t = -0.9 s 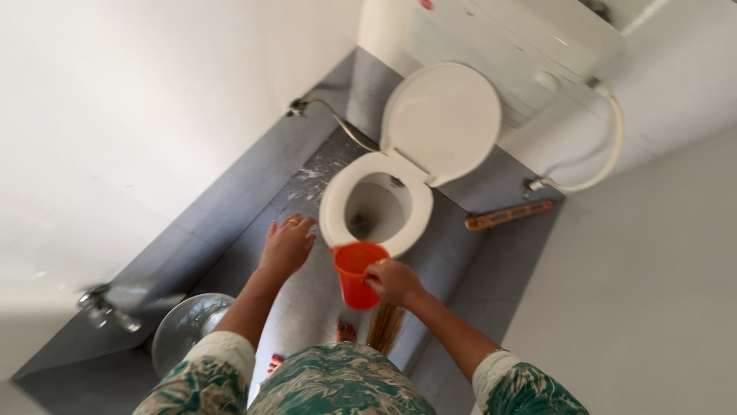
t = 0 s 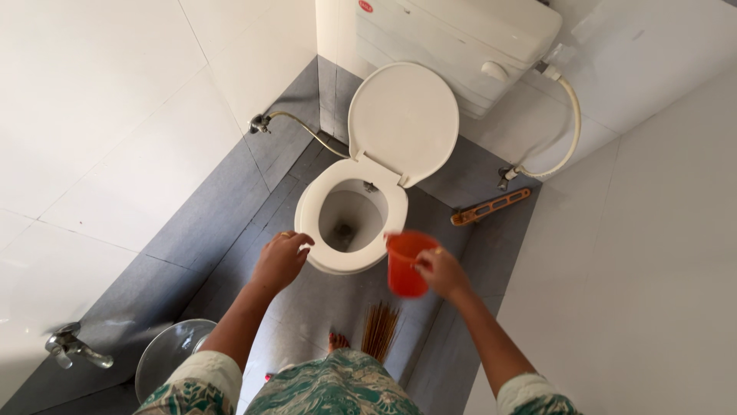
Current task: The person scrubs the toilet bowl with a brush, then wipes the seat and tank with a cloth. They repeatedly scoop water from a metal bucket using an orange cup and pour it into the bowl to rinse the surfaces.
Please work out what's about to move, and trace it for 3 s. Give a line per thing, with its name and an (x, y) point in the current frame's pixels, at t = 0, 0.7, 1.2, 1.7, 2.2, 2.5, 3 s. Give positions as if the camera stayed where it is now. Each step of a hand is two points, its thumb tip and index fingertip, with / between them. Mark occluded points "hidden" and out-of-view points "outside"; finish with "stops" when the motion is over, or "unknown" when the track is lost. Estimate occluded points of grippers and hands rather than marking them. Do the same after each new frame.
orange plastic cup: (409, 264) (428, 171) (419, 307) (422, 210) (281, 276) (260, 272) (271, 252)
left hand: (307, 249)/(311, 244) (336, 202)/(342, 198) (329, 230)/(334, 226) (329, 230)/(334, 223) (287, 283)/(280, 269) (267, 283)/(262, 279) (273, 267)/(270, 267)
right hand: (417, 265)/(419, 262) (439, 150)/(445, 152) (417, 289)/(419, 286) (416, 184)/(417, 182) (292, 274)/(289, 260) (302, 272)/(304, 258) (374, 252)/(372, 255)

